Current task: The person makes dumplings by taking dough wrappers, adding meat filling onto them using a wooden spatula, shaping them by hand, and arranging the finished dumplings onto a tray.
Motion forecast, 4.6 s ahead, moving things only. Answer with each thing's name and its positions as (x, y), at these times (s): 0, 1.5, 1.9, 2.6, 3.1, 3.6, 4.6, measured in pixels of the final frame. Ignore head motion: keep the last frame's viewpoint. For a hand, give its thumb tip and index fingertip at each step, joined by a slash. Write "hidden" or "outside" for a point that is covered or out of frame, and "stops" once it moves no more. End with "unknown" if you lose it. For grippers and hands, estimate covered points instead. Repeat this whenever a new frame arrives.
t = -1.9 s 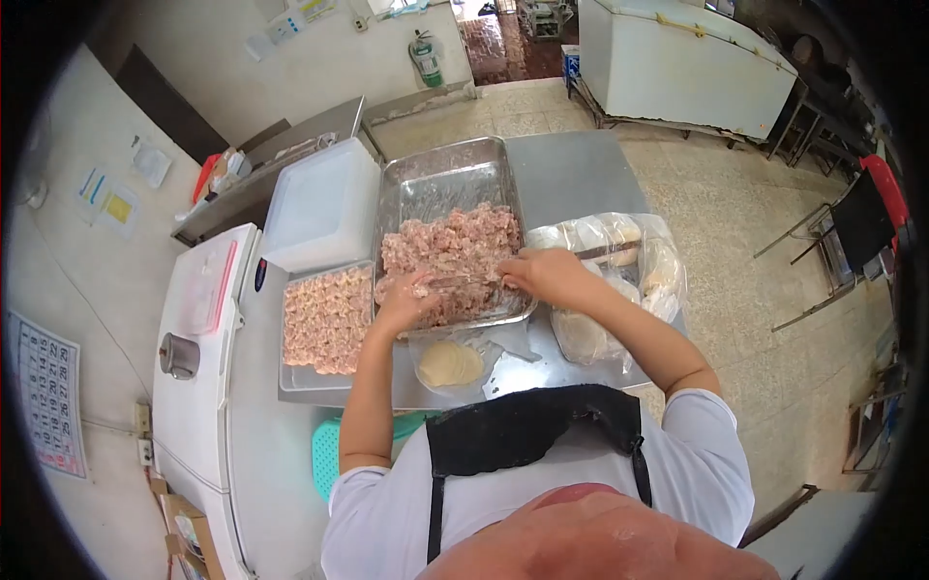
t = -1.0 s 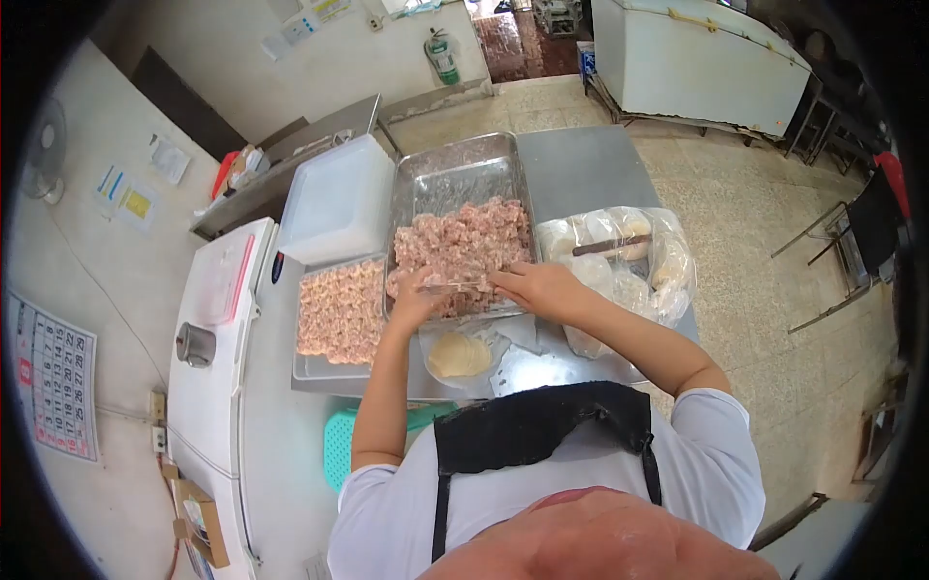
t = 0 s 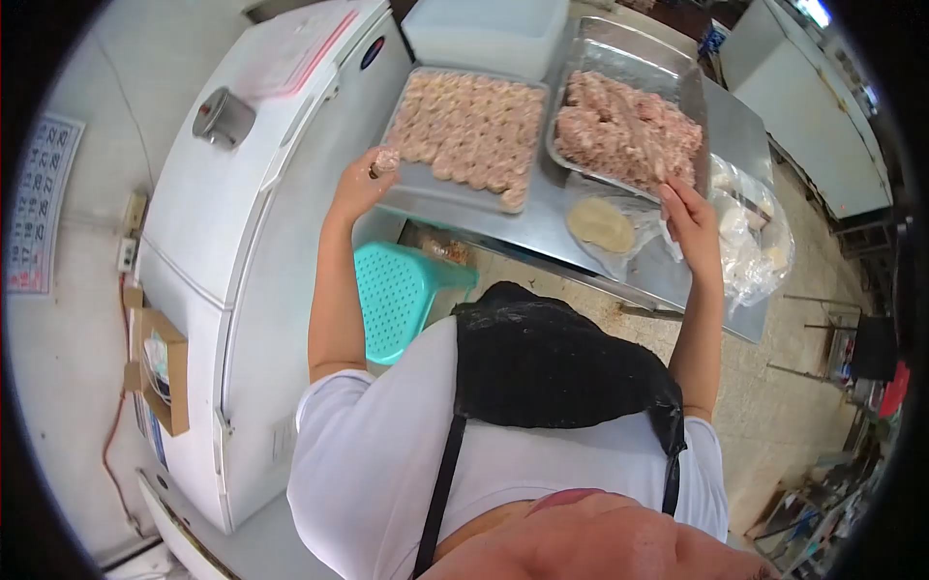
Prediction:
wooden spatula: (647, 154) (670, 192) (678, 196) (671, 192) (681, 185) (626, 172) (691, 148)
round dumpling wrapper: (601, 225) (601, 225) (601, 225) (601, 223) (580, 172) (528, 122) (623, 120)
left hand: (402, 172)/(394, 152) (591, 203)/(587, 192) (599, 214)/(589, 209) (604, 208)/(601, 205) (580, 154)/(577, 147) (526, 107)/(524, 103) (613, 83)/(632, 98)
right hand: (661, 188)/(657, 177) (694, 199)/(695, 201) (695, 200)/(701, 202) (687, 196)/(690, 198) (698, 189)/(704, 193) (652, 175)/(657, 188) (713, 182)/(709, 165)

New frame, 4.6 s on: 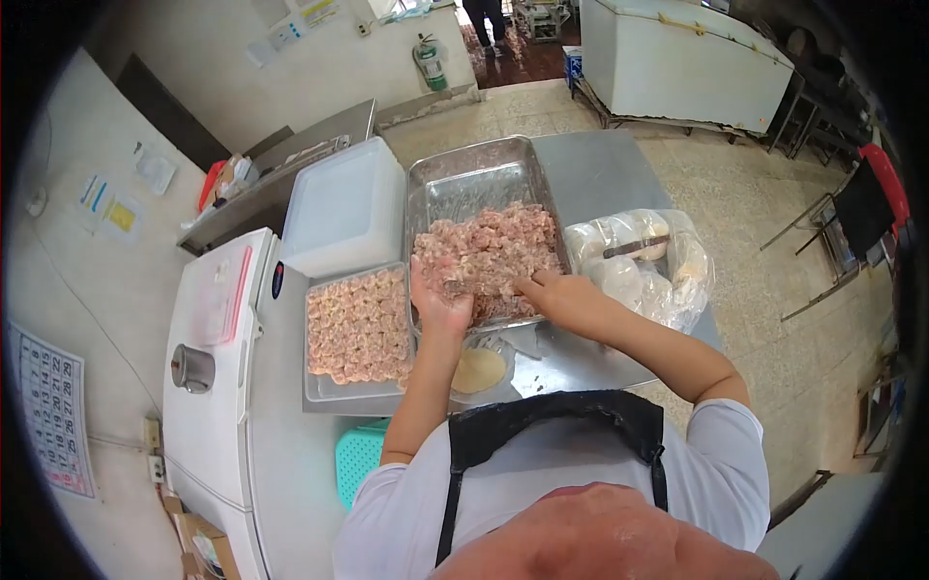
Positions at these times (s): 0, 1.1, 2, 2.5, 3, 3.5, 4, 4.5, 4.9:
wooden spatula: (496, 280) (542, 252) (500, 300) (368, 399) (436, 374) (474, 351) (509, 262) (503, 279) (504, 280)
round dumpling wrapper: (447, 278) (469, 287) (408, 329) (360, 377) (319, 382) (323, 374) hidden hidden hidden
left hand: (416, 258)/(444, 254) (495, 288)/(482, 272) (429, 340)/(416, 301) (370, 388)/(363, 369) (324, 391)/(310, 373) (334, 376)/(313, 349) (367, 367)/(348, 348) (514, 363)/(508, 347) (479, 371)/(468, 363)
right hand: (533, 296)/(526, 278) (568, 260)/(563, 256) (525, 312)/(526, 297) (405, 407)/(405, 388) (463, 396)/(468, 380) (500, 369)/(505, 356) (533, 274)/(537, 286) (528, 283)/(531, 291) (530, 284)/(530, 293)

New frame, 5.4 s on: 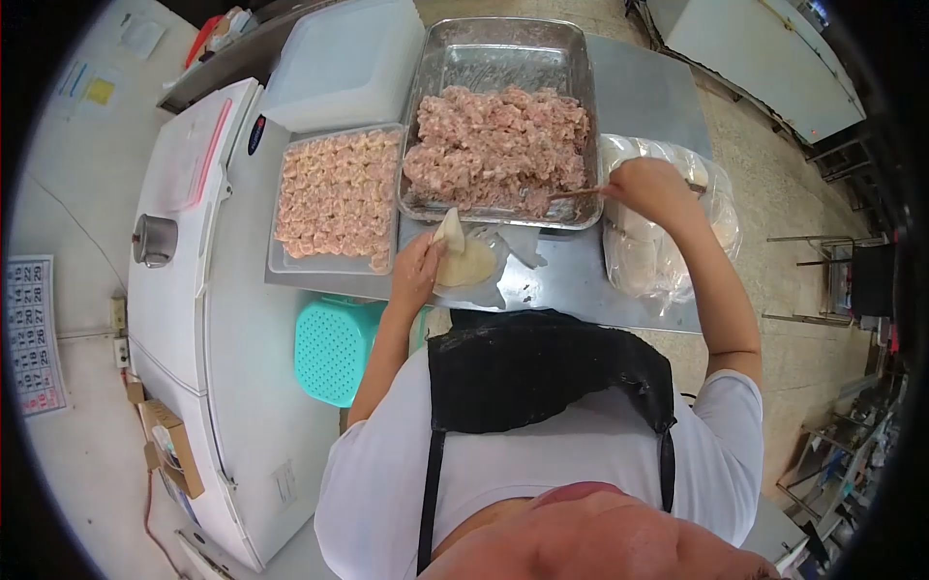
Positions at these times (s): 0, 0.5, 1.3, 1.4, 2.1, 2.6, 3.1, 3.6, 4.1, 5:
wooden spatula: (581, 191) (545, 185) (518, 183) (511, 176) (563, 172) (538, 154) (537, 181) (462, 195) (404, 240) (476, 254)
round dumpling wrapper: (451, 232) (426, 242) (464, 161) (477, 164) (497, 167) (489, 153) (496, 176) (401, 204) (259, 244) (281, 246)
left hand: (444, 242)/(441, 239) (410, 230)/(417, 214) (409, 132)/(463, 126) (404, 130)/(461, 121) (522, 181)/(505, 102) (519, 164)/(498, 143) (523, 200)/(518, 164) (420, 228)/(407, 181) (268, 257)/(259, 235) (251, 248)/(249, 241)
right hand: (609, 182)/(618, 183) (573, 191)/(593, 196) (544, 196)/(553, 189) (552, 203)/(558, 192) (607, 179)/(596, 178) (580, 165)/(572, 143) (598, 198)/(587, 181) (502, 224)/(502, 198) (428, 273)/(433, 249) (497, 281)/(500, 265)

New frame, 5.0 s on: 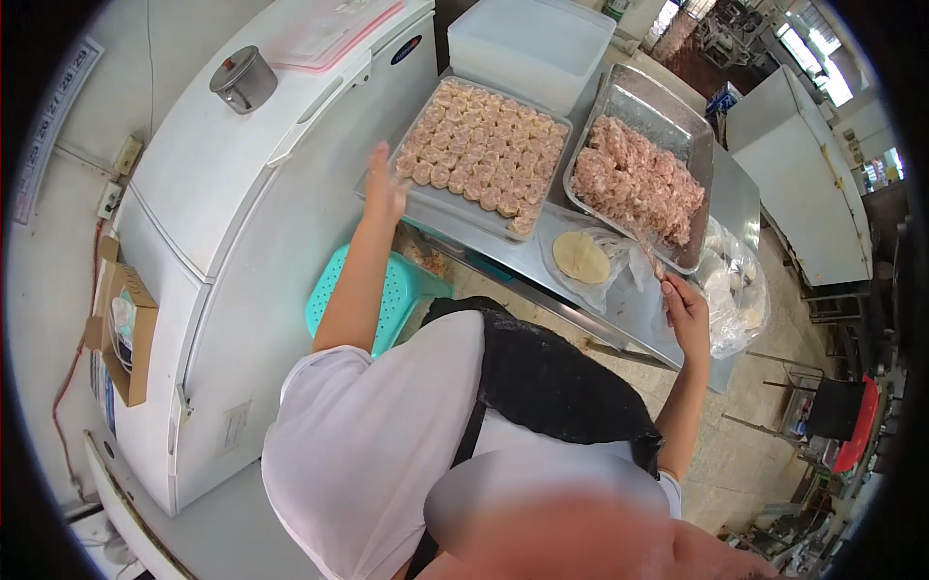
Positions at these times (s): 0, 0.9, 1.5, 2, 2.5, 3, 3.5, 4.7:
wooden spatula: (650, 255) (695, 251) (677, 227) (666, 245) (631, 223) (636, 191) (681, 208) (698, 230)
round dumpling wrapper: (581, 257) (581, 257) (581, 257) (595, 232) (544, 180) (577, 161) (647, 180) (683, 212)
left hand: (399, 141)/(382, 136) (518, 187)/(488, 159) (593, 242)/(587, 230) (601, 215)/(601, 215) (552, 166)/(544, 158) (569, 134)/(580, 139) (631, 131)/(656, 144) (699, 232)/(698, 217)
right hand: (665, 281)/(661, 271) (715, 252)/(720, 261) (695, 233)/(693, 234) (687, 257)/(687, 261) (650, 236)/(650, 241) (654, 203)/(650, 224) (697, 235)/(698, 226) (718, 237)/(711, 226)

